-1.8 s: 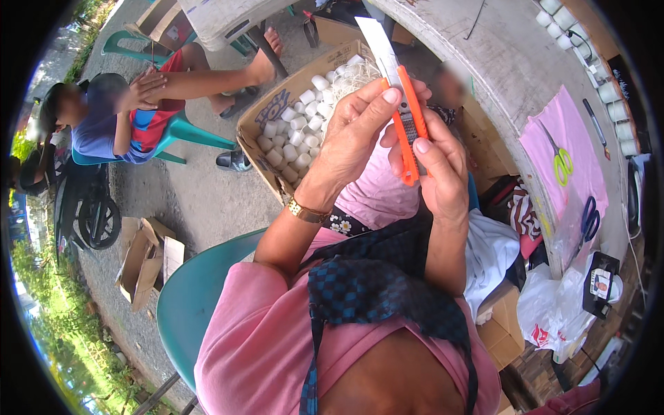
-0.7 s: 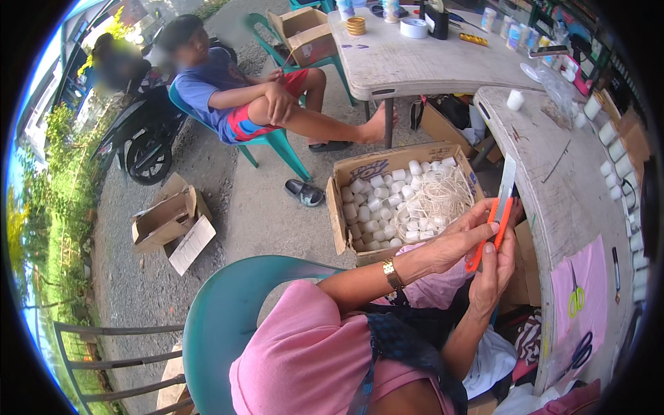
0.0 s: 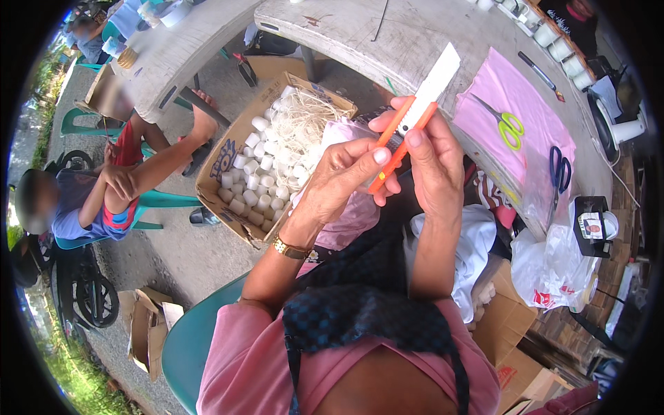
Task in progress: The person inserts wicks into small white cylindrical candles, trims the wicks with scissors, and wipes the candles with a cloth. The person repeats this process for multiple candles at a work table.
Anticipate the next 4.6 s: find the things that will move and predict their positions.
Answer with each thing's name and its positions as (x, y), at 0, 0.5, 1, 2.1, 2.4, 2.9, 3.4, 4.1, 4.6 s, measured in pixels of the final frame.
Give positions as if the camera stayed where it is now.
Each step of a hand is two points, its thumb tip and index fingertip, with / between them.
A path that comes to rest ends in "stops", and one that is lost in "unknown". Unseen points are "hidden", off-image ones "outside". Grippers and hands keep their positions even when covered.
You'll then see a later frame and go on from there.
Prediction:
orange utility knife: (411, 119) (418, 124) (419, 122) hidden hidden (571, 190) stops
small red and gold candy wrapper: (560, 96) (560, 96) (560, 96) (560, 96) (557, 95) (565, 92) (544, 76) (545, 81) (545, 73)
left hand: (384, 148)/(396, 163) (403, 157)/(405, 172) (407, 163)/(408, 170) (351, 170)/(359, 144) (348, 170)/(357, 143) (348, 168)/(356, 146) (518, 67)/(532, 61) (538, 80)/(539, 79) (541, 68)/(538, 69)
right hand: (415, 125)/(396, 101) (422, 132)/(402, 109) (413, 144)/(397, 117) (575, 132)/(576, 126) (559, 103)/(557, 93) (561, 95)/(555, 98) (540, 78)/(541, 73) (548, 83)/(543, 82) (573, 151)/(570, 150)

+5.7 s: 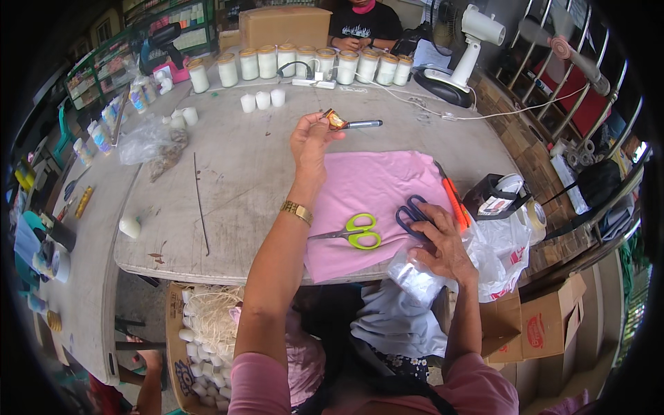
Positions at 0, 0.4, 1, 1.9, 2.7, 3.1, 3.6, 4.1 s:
small red and gold candy wrapper: (335, 120) (336, 125) (338, 128) (342, 134) (344, 136) (343, 135) (345, 138) (316, 135)
dark blue scissors: (417, 220) (417, 222) (434, 211) (414, 179) (409, 162) stops
small clear plastic bag: (417, 275) (421, 274) (427, 256) (405, 207) (424, 196) stops
left hand: (326, 118)/(327, 117) (328, 121)/(330, 119) (329, 123)/(330, 120) (334, 130)/(336, 128) (334, 133)/(336, 130) (334, 130)/(336, 128) (337, 135)/(339, 131) (312, 131)/(314, 128)
right hand: (411, 255)/(415, 228) (418, 259)/(417, 231) (422, 234)/(426, 208) (402, 166)/(409, 159) (433, 186)/(441, 174) (437, 161)/(442, 152) (398, 250)/(401, 230) (355, 256)/(362, 253)

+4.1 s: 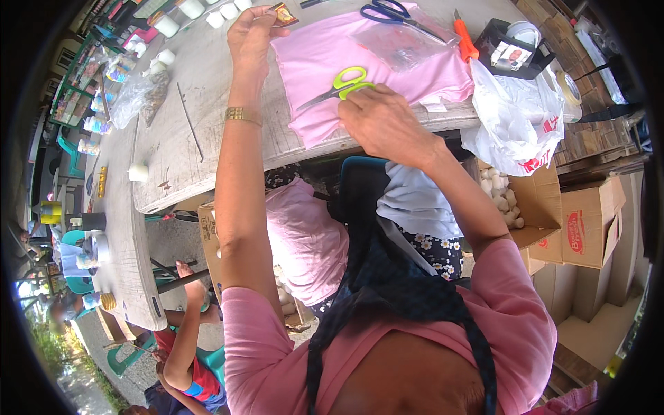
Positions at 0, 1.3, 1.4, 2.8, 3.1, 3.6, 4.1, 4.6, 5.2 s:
small red and gold candy wrapper: (282, 15) (302, 12) (303, 14) (311, 16) (312, 17) (313, 17) (314, 9) (310, 11) (297, 3)
green-handled scissors: (342, 88) (309, 24) (313, 21) (307, 23) (307, 24) (306, 27) (299, 32) (300, 17) (284, 20)
left hand: (275, 12)/(278, 9) (300, 9)/(306, 7) (300, 8)/(305, 6) (302, 13)/(302, 13) (304, 14)/(302, 15) (305, 12)/(303, 13) (310, 11)/(306, 10) (305, 8)/(302, 8) (293, 6)/(301, 11)
right hand: (351, 118)/(359, 114) (321, 8)/(312, 35) (325, 2)/(318, 32) (325, 1)/(312, 29) (323, 4)/(313, 29) (321, 9)/(314, 27) (313, 17)/(315, 29) (326, 11)/(315, 23) (322, 9)/(320, 25)

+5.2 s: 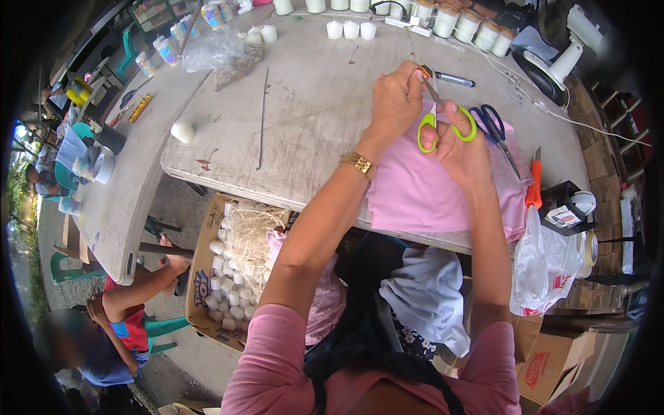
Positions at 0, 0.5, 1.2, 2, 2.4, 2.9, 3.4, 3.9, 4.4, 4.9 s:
small red and gold candy wrapper: (425, 72) (428, 73) (431, 74) (440, 88) (445, 101) (436, 99) (445, 111) hidden hidden hidden
green-handled scissors: (442, 114) (442, 115) (450, 117) (454, 113) (494, 113) (455, 149) (448, 154) stops
left hand: (421, 73)/(422, 80) (424, 72)/(424, 78) (424, 74)/(424, 76) (436, 85)/(435, 82) (442, 99)/(444, 94) (433, 93)/(435, 91) (444, 104)/(446, 103) (440, 108)/(443, 112) (432, 105)/(437, 107) (441, 104)/(446, 107)
right hand: (451, 101)/(438, 111) (455, 101)/(439, 110) (463, 99)/(445, 109) (467, 94)/(450, 100) (483, 96)/(485, 102) (456, 145)/(457, 128) (447, 119)/(451, 119) (444, 124)/(450, 128) (434, 125)/(438, 127) (444, 117)/(450, 123)

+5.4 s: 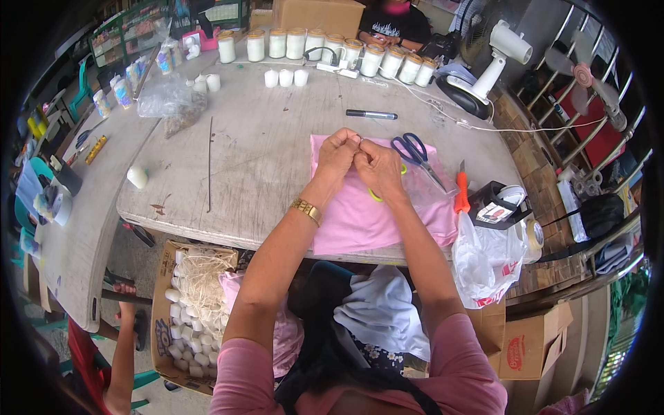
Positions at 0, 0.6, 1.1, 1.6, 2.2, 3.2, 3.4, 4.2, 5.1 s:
small red and gold candy wrapper: hidden (346, 152) (366, 141) (364, 136) (361, 138) (360, 140) (361, 145) (375, 127) (370, 135)
left hand: (358, 139)/(362, 142) (345, 135)/(348, 133) (363, 131)/(364, 137) (362, 132)/(360, 133) (360, 139)/(361, 129) (363, 139)/(367, 136) (358, 139)/(359, 137) (375, 144)/(373, 130) (369, 144)/(371, 125)
right hand: (359, 154)/(363, 158) (350, 163)/(356, 165) (374, 142)/(381, 147) (371, 142)/(374, 133) (369, 145)/(372, 137) (376, 143)/(373, 140) (374, 147)/(372, 141) (380, 140)/(372, 143) (373, 144)/(368, 142)

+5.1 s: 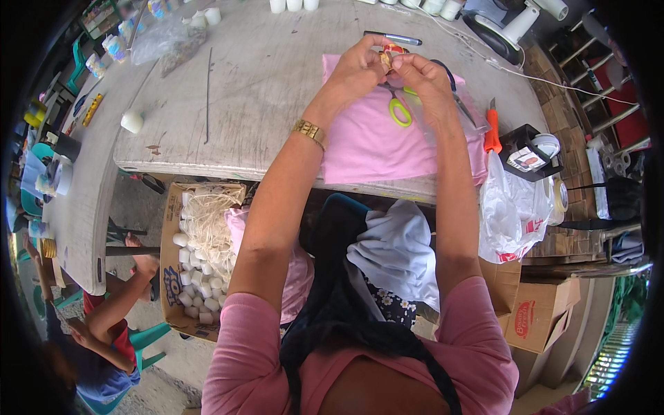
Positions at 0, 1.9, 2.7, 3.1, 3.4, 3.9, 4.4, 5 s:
small red and gold candy wrapper: (391, 56) (442, 223) (498, 165) hidden hidden hidden hidden hidden
white cloth: (394, 252) (394, 252) (394, 252) (394, 252) (394, 252) (394, 252) (411, 245) (418, 238)
left hand: (390, 65)/(392, 46) (432, 223)/(447, 203) (474, 211)/(495, 197) (267, 250)/(267, 227) (261, 266)/(260, 238) (285, 261)/(292, 242) (248, 258)/(248, 244) (310, 280)/(317, 272)
right hand: (395, 64)/(388, 64) (456, 366)/(451, 372) (463, 276)/(461, 268) (432, 253)/(434, 239) (443, 248)/(442, 233) (443, 247)/(437, 239) (374, 272)/(374, 257) (373, 251)/(371, 243)

